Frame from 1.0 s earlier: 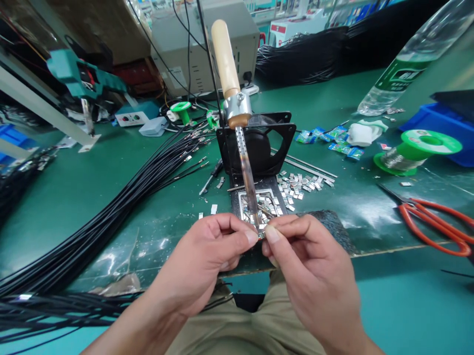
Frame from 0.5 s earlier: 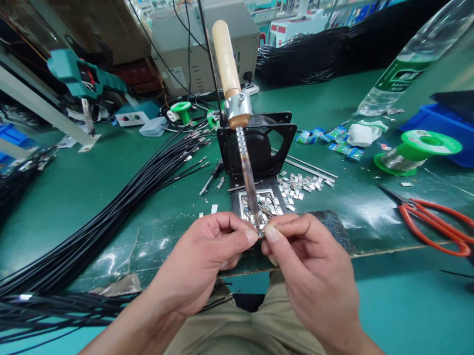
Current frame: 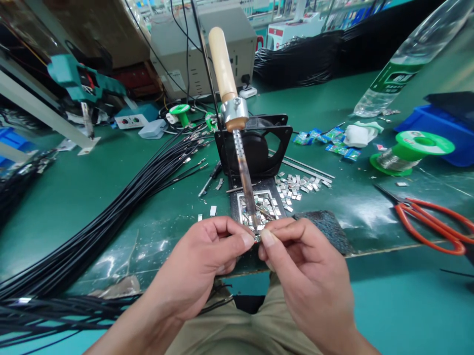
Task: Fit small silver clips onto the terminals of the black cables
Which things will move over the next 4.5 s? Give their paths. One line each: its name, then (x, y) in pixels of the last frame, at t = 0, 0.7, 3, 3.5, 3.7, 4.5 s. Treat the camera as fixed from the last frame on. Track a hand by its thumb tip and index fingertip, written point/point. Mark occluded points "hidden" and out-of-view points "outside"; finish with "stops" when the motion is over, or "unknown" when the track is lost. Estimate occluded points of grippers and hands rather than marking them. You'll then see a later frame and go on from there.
black cable with silver terminal clip: (255, 238) (259, 280) (247, 330) (247, 335) (246, 328) (258, 329)
left hand: (260, 237)/(247, 247) (263, 274)/(251, 288) (221, 346)/outside (218, 339)/outside (215, 335)/(220, 354) (262, 331)/(268, 344)
right hand: (264, 233)/(268, 249) (273, 263)/(277, 285) unknown

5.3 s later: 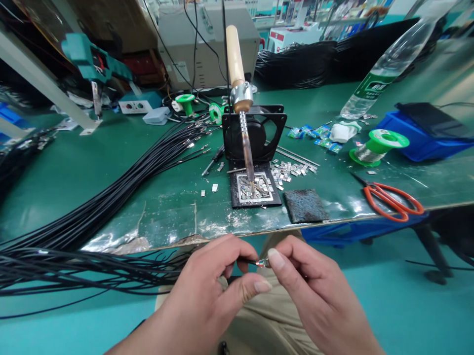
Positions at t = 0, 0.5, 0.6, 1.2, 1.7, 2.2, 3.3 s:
black cable with silver terminal clip: (253, 262) (253, 263) (253, 263) (252, 260) (260, 254) (257, 237) (256, 235)
dark square pad: (305, 205) (305, 205) (305, 205) (305, 205) (305, 205) (305, 205) (299, 217)
left hand: (264, 266)/(257, 273) (260, 262)/(249, 284) (256, 264)/(248, 284) (253, 264)/(257, 273) (263, 250)/(255, 258) (263, 234)/(247, 246) (260, 231)/(248, 241)
right hand: (268, 249)/(276, 280) (266, 252)/(278, 288) (265, 252)/(277, 287) (266, 250)/(275, 282) (268, 239)/(283, 275) (279, 242)/(279, 237) (303, 217)/(307, 220)

